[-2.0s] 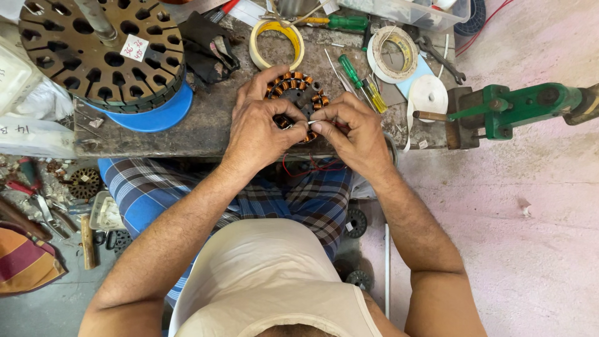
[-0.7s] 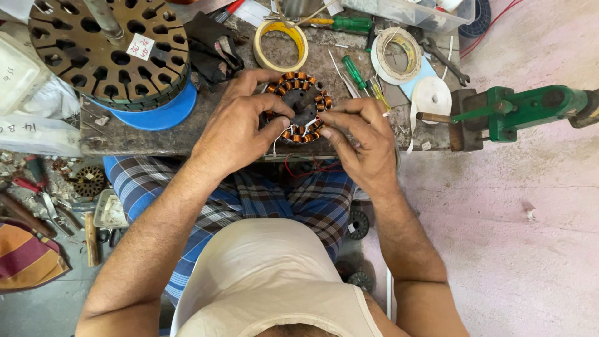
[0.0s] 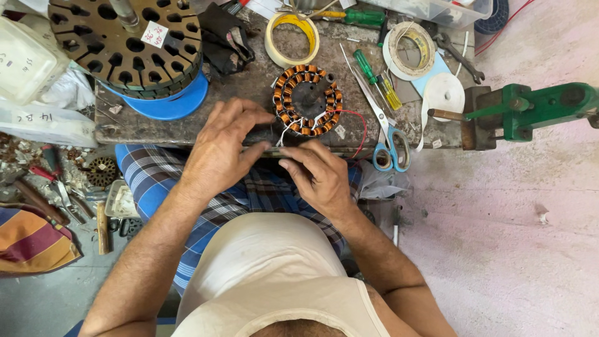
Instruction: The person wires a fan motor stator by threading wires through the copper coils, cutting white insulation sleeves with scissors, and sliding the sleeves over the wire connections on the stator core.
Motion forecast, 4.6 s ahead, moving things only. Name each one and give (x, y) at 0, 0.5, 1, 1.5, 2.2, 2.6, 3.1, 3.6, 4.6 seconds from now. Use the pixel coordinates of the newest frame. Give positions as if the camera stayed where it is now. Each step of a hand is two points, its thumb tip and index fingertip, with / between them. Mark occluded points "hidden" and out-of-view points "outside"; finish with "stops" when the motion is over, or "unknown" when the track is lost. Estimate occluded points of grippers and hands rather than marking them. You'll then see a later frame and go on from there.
white sleeved lead wire: (285, 132) (287, 134) (284, 134) (299, 135) hidden hidden (310, 127) (293, 128) hidden
left hand: (267, 148)/(269, 121) (272, 158)/(272, 147) (282, 146)/(268, 128) (293, 158)/(306, 140) (309, 128)/(311, 114) (309, 137)/(309, 119) (305, 141)/(303, 125) (303, 137)/(302, 123) (301, 135)/(299, 128)
right hand: (280, 163)/(284, 147) (288, 168)/(292, 151) (296, 172)/(302, 162) (323, 171)/(330, 167) (330, 154)/(346, 129) (320, 132)/(321, 119) (322, 138)/(323, 117) (314, 131)/(317, 118) (312, 132)/(316, 118)

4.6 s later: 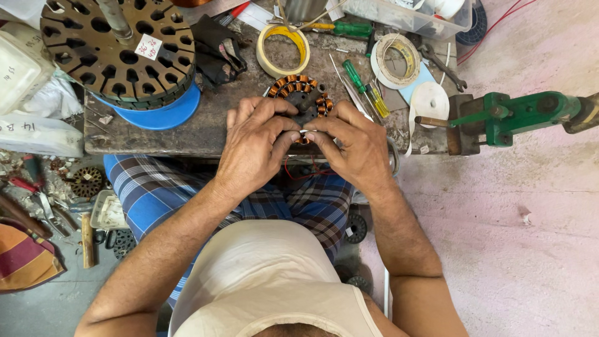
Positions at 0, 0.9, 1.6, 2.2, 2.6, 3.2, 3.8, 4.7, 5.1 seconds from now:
white sleeved lead wire: hidden hidden (281, 140) (294, 111) (294, 109) (295, 105) (295, 105) (296, 98) (296, 99)
left hand: (296, 140)/(295, 133) (295, 141)/(294, 132) (284, 165)/(270, 151) (288, 114)/(278, 109) (290, 109)/(280, 103) (288, 104)/(278, 99) (289, 102)/(279, 97) (290, 95)/(302, 76) (287, 88)/(297, 73)
right hand: (307, 136)/(311, 123) (306, 139)/(310, 126) (329, 125)/(328, 112) (306, 132)/(308, 121) (303, 128)/(306, 126) (303, 125)/(309, 126) (301, 131)/(306, 122) (299, 102)/(301, 89) (300, 123)/(301, 115)

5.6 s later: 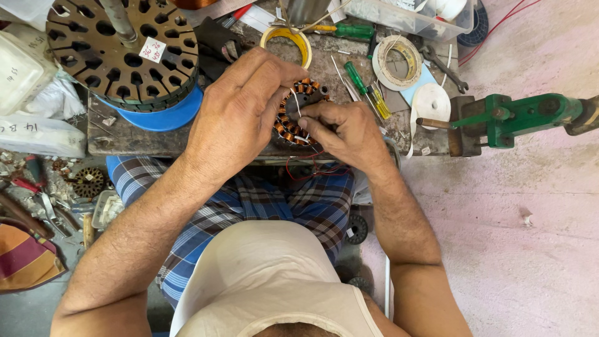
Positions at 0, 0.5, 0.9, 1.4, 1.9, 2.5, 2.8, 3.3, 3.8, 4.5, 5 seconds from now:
white sleeved lead wire: (297, 101) (296, 100) (295, 100) (297, 100) (298, 98) (292, 107) (292, 107) (292, 107) (292, 107) (272, 96) (304, 77)
thin red lead wire: (308, 156) (308, 156) (308, 156) (308, 156) (308, 156) (308, 156) (308, 156) (308, 156) (308, 156) (308, 155) (325, 147)
left hand: (286, 90)/(298, 74) (285, 88)/(296, 72) (286, 88)/(296, 75) (285, 86)/(296, 72) (286, 86)/(297, 73) (252, 135)/(257, 133) (289, 163)/(282, 131) (289, 147)/(268, 114) (279, 144)/(261, 111) (290, 119)/(286, 88) (313, 104)/(315, 95)
right hand: (301, 122)/(302, 115) (302, 124)/(303, 116) (304, 125)/(304, 119) (300, 128)/(304, 118) (328, 126)/(328, 116) (354, 152)/(361, 131) (340, 149)/(362, 110) (337, 147)/(364, 107) (319, 152)/(345, 108) (318, 160)/(326, 144) (321, 97)/(324, 75)

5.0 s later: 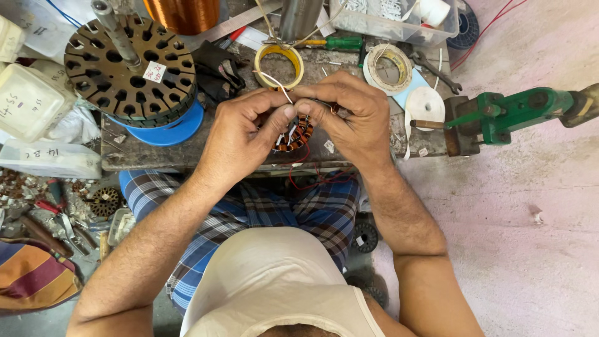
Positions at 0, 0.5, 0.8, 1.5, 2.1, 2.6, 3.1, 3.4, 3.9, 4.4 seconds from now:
white sleeved lead wire: (283, 90) (284, 84) (282, 85) (285, 89) (299, 85) (301, 89) (302, 90) (308, 85) (298, 97) (303, 101)
thin red lead wire: (308, 153) (291, 181) (291, 181) (288, 176) (307, 155) (309, 156) (310, 157) (309, 158) (310, 162) (315, 162)
left hand: (294, 114)/(296, 105) (284, 105)/(283, 93) (283, 104)/(282, 92) (288, 106)/(286, 91) (298, 106)/(301, 88) (303, 112)/(302, 90) (297, 104)/(294, 91) (297, 106)/(294, 98) (300, 98)/(304, 91) (311, 98)/(309, 91)
right hand: (300, 107)/(301, 87) (283, 157)/(289, 130) (283, 160)/(286, 140) (288, 150)/(294, 133) (308, 95)/(309, 77) (302, 84)/(311, 81) (301, 101)/(296, 80) (304, 96)/(302, 81) (307, 85)/(305, 72) (316, 81)/(318, 70)

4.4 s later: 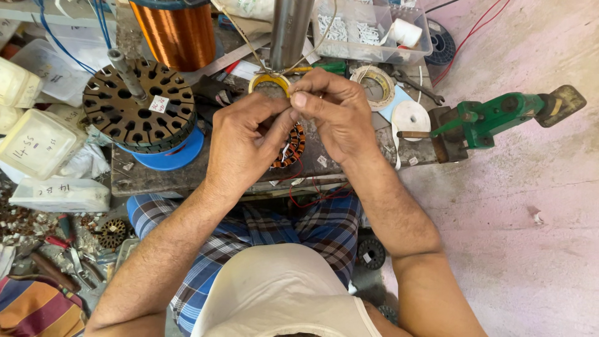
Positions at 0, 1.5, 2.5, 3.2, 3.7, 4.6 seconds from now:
white sleeved lead wire: (288, 117) (303, 95) stops
thin red lead wire: (302, 169) (306, 108) (319, 127) (303, 104) (300, 102) (308, 93)
left hand: (295, 114)/(293, 109) (299, 104)/(301, 97) (300, 106)/(302, 102) (298, 109)/(303, 105) (299, 107)/(302, 103) (300, 106)/(303, 100)
right hand: (299, 99)/(300, 90) (314, 106)/(323, 93) (328, 132)/(337, 122) (305, 101)/(305, 88) (305, 98)/(306, 94) outside

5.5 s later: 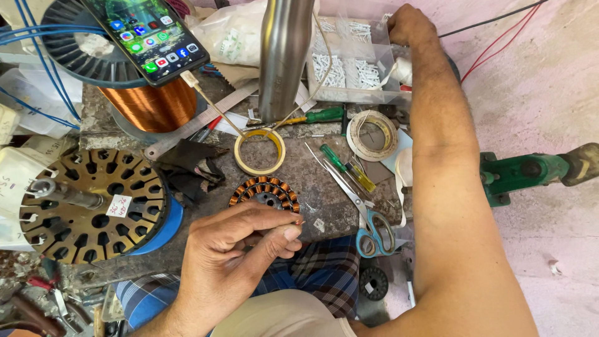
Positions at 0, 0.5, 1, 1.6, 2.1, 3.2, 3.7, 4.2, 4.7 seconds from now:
white sleeved lead wire: (298, 223) (299, 220) (290, 234) (278, 241) (278, 247) (280, 250) (282, 247) (285, 246) (285, 253)
thin red lead wire: (301, 222) (303, 221) (295, 232) (284, 238) (281, 251) (282, 267) (284, 264) stops
left hand: (291, 234)/(297, 220) (290, 230)/(296, 220) (285, 244)/(288, 231) (274, 256)/(277, 236) (275, 260)/(280, 242) (276, 264)/(282, 247) (277, 259)/(282, 243) (280, 257)/(285, 243) (279, 267)/(286, 240)

